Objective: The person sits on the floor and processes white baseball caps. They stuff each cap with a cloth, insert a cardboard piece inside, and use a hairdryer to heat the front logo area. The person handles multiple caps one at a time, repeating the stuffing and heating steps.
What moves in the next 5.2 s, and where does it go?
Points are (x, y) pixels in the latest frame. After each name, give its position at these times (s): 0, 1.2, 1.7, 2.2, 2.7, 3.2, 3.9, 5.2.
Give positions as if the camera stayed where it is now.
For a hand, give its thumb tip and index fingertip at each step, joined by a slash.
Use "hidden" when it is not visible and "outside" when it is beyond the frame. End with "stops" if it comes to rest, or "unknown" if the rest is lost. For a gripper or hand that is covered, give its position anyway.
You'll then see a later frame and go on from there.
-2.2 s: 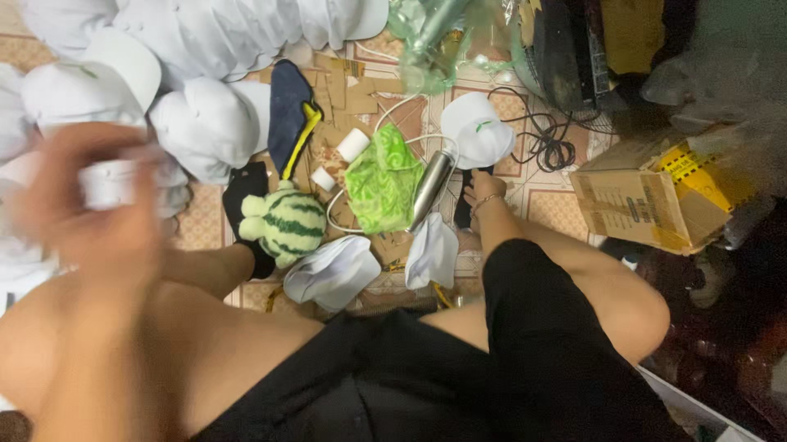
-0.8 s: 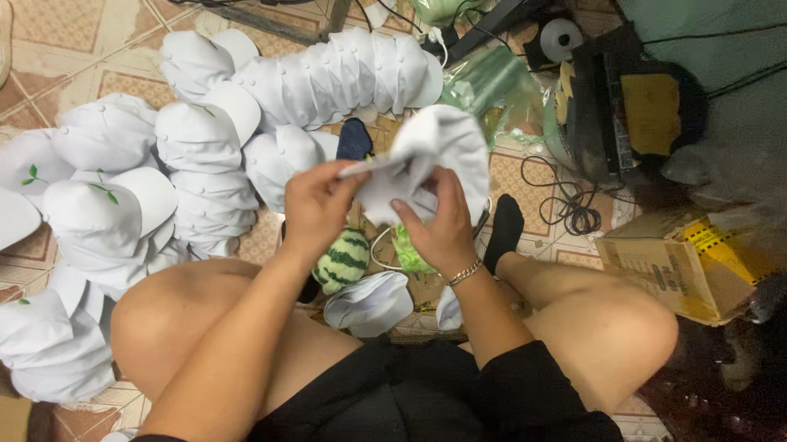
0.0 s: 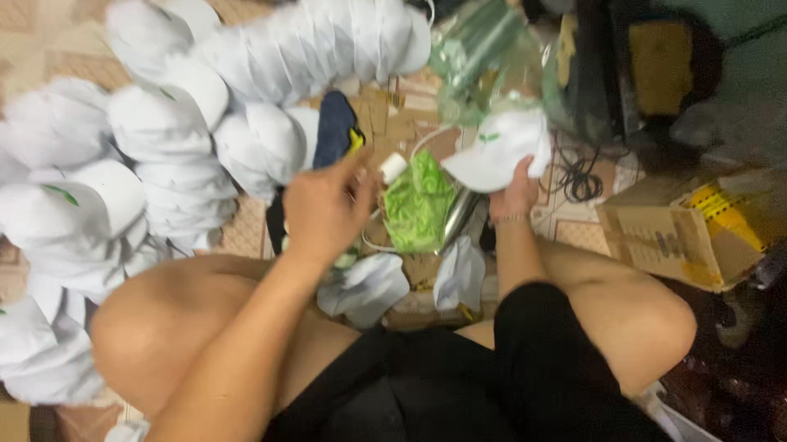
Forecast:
white cap with green sprout logo: (499, 151) (462, 123) stops
white cap with green sprout logo: (459, 275) (496, 204) (461, 184) (281, 83) (330, 135) (428, 434) (409, 431) (411, 380)
watermelon plush toy: (344, 262) (344, 262) (344, 262) (326, 236) (446, 283) (473, 323) (421, 340) (449, 333)
left hand: (377, 178)/(372, 150) (451, 197)/(448, 183) (401, 169)/(406, 137) (327, 157)/(273, 83) (353, 238)/(379, 154) (420, 426)/(434, 399) outside/(381, 416) (369, 391)/(368, 348)
right hand: (532, 153)/(522, 141) (564, 232)/(535, 211) (564, 204)/(519, 169) (311, 257)/(339, 202) (469, 292)/(446, 225) (514, 351)/(496, 294) outside/(398, 411) (473, 339)/(486, 296)

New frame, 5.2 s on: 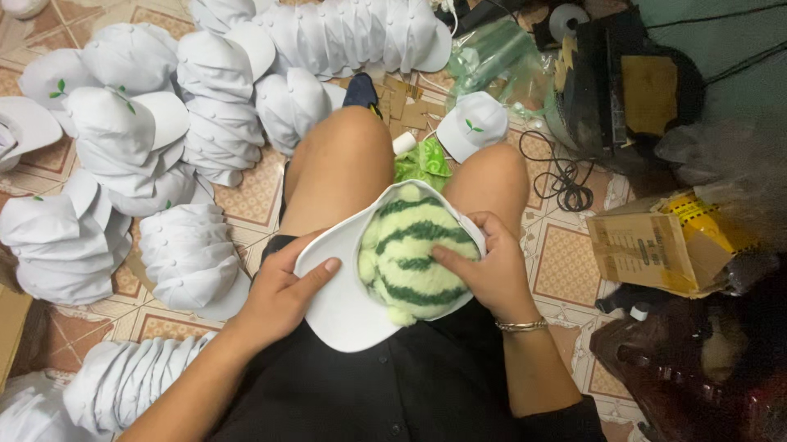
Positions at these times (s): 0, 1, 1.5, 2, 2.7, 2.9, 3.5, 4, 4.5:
white cap with green sprout logo: (375, 273) (322, 100) (335, 107) (354, 284) (392, 246) (393, 256) (399, 249) (399, 254) (349, 266)
watermelon plush toy: (416, 254) (339, 17) (331, 26) hidden hidden hidden hidden hidden hidden
green and brown patterned cloth: (422, 163) (428, 177) (500, 135) (393, 286) (425, 205) (397, 230) (410, 197) (395, 209) (392, 294)
left hand: (337, 265)/(344, 238) (297, 100)/(287, 85) (318, 96)/(310, 73) (360, 265)/(368, 227) (415, 330)/(405, 257) (409, 347)/(384, 260) (416, 334)/(386, 252) (422, 338)/(406, 251) (364, 321)/(362, 251)
right hand: (433, 247)/(452, 222) (395, 196)/(413, 187) (526, 137)/(525, 128) (386, 290)/(473, 208) (420, 266)/(437, 258) (427, 288)/(439, 256) (415, 270)/(422, 228) (409, 290)/(403, 248) (412, 288)/(419, 254)

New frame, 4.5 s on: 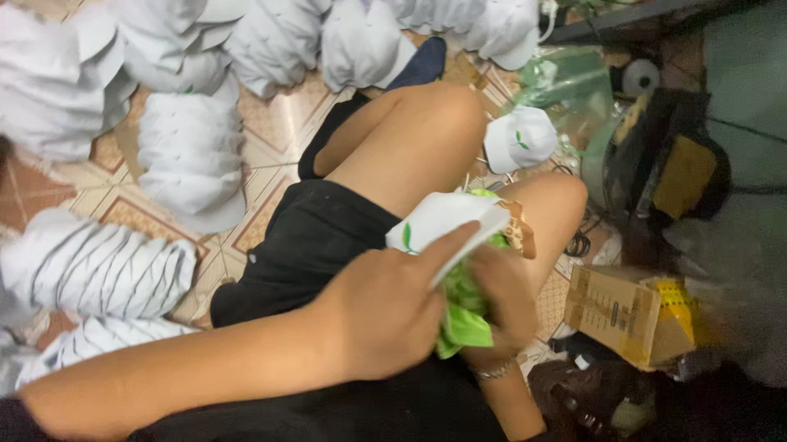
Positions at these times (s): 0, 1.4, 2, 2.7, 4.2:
white cap with green sprout logo: (445, 231) (444, 244) (462, 250) (495, 267) (512, 205)
green and brown patterned cloth: (480, 282) (481, 273) (495, 205) hidden hidden
left hand: (438, 295)/(465, 222) (439, 281)/(461, 214) (457, 371)/(467, 261) (501, 355)/(479, 302) (428, 310)/(445, 229)
right hand: (458, 278)/(493, 250) (497, 308)/(499, 280) (464, 295)/(470, 271) (455, 305)/(471, 279) (529, 269)/(505, 245)

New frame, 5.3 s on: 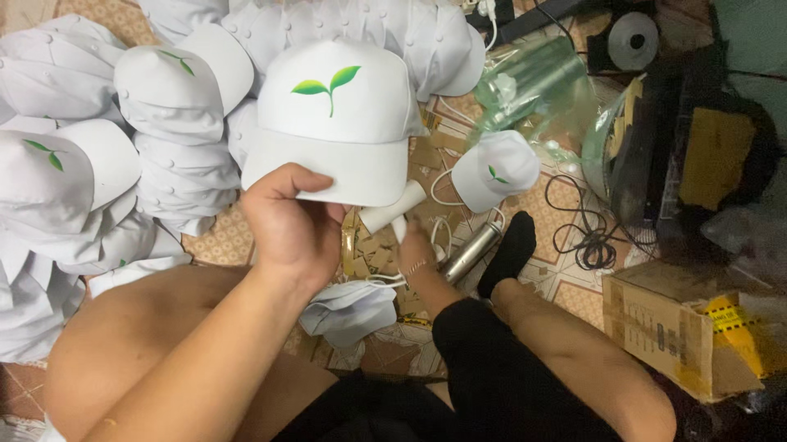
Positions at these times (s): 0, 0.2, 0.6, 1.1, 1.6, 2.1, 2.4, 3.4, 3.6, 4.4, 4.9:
white cap with green sprout logo: (332, 120) (314, 102) (314, 110) (432, 158) (431, 132) (452, 130) (451, 129) (447, 185) (437, 185) (425, 192) (462, 185)
white handheld dryer/steamer: (393, 209) (398, 208) (437, 213) (669, 319) outside outside (706, 320) (665, 273) (635, 302) (652, 336) (605, 356)
left hand: (317, 174)/(315, 141) (314, 158)/(308, 134) (297, 217)/(302, 136) (219, 209)/(318, 125) (291, 228)/(347, 107) (289, 222)/(357, 80) (287, 221)/(352, 72) (311, 234)/(374, 154) (312, 235)/(366, 153) (274, 244)/(332, 152) (344, 241)/(396, 154)
right hand: (398, 248)/(405, 221) (400, 239)/(410, 218) (424, 234)/(448, 212) (574, 302)/(572, 308) (749, 309)/(757, 293) (764, 356)/(741, 342) (634, 302)/(612, 304) (592, 271)/(599, 243) (589, 289)/(600, 260) (607, 311)/(615, 290) (595, 317)/(599, 299)

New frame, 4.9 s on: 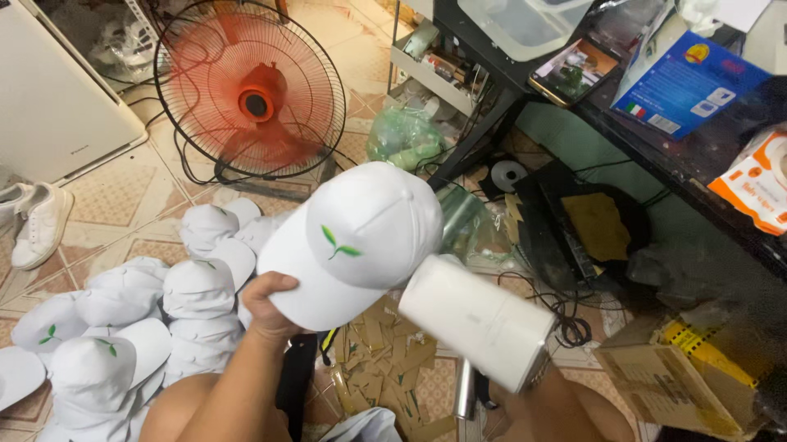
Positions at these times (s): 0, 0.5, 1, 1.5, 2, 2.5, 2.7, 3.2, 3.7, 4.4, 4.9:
white cap with green sprout logo: (352, 243) (364, 246) (355, 238) (349, 233) (350, 235) (358, 243) (355, 246) (349, 244) (347, 238) (349, 252) (349, 267)
green and brown patterned cloth: hidden hidden hidden hidden hidden hidden hidden (305, 247) (304, 243) (318, 210) (333, 236)
white handheld dryer/steamer: (477, 322) (459, 281) (455, 267) (436, 286) (455, 271) (450, 275) (461, 264) (434, 285) (445, 276) (481, 269) (448, 289)
left hand: (288, 282)/(315, 240) (351, 291)/(363, 265) (365, 294)/(367, 265) (360, 295)/(365, 265) (350, 294)/(362, 265) (360, 297)/(369, 277) (358, 298)/(368, 280) (378, 305)/(378, 282) (382, 306)/(378, 282) (307, 316)/(328, 284) (321, 321)/(348, 268)
right hand: (464, 300)/(464, 290) (448, 289)/(449, 283) (416, 282)/(422, 289) (412, 290)/(416, 295) (417, 285)/(421, 299) (419, 286)/(427, 295) (423, 283)/(430, 288) (406, 292)/(415, 299) (406, 293)/(413, 305) (447, 290)/(450, 299) (425, 306)/(431, 305)

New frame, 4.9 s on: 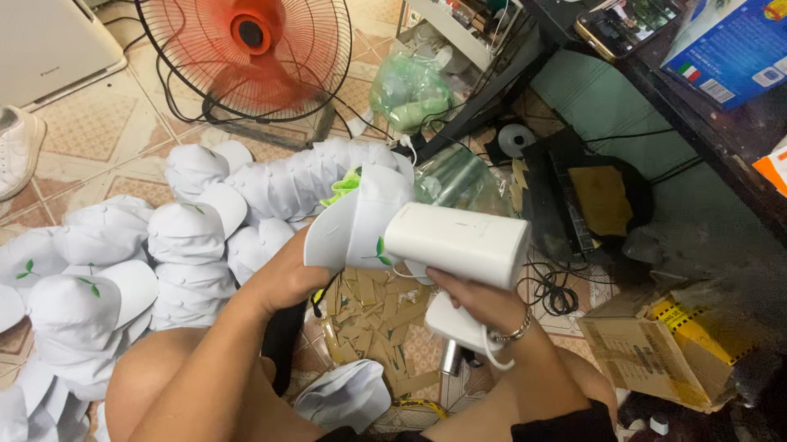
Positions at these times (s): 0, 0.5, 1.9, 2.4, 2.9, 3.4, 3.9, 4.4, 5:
white cap with green sprout logo: (359, 221) (364, 222) (365, 222) (356, 218) (364, 223) (365, 245) (329, 259) (357, 213) (358, 213)
green and brown patterned cloth: (344, 187) (340, 192) (342, 190) (337, 183) (342, 187) (357, 204) hidden hidden hidden
white handheld dryer/steamer: (457, 252) (463, 237) (471, 237) (463, 257) (473, 242) (487, 251) (504, 255) (497, 245) (464, 242)
left hand: (327, 276)/(358, 222) (337, 278)/(364, 224) (324, 281)/(359, 223) (313, 280)/(349, 228) (337, 274)/(356, 245) (307, 295)/(343, 246) (239, 277)/(280, 244) (305, 239)/(334, 206) (341, 252)/(351, 225)
right hand: (433, 267)/(438, 267) (431, 259)/(435, 237) (440, 266)/(449, 268) (443, 275)/(450, 277) (440, 268)/(447, 264) (460, 273)/(461, 270) (479, 290)/(480, 280) (469, 265)/(474, 260) (446, 253)/(448, 238)

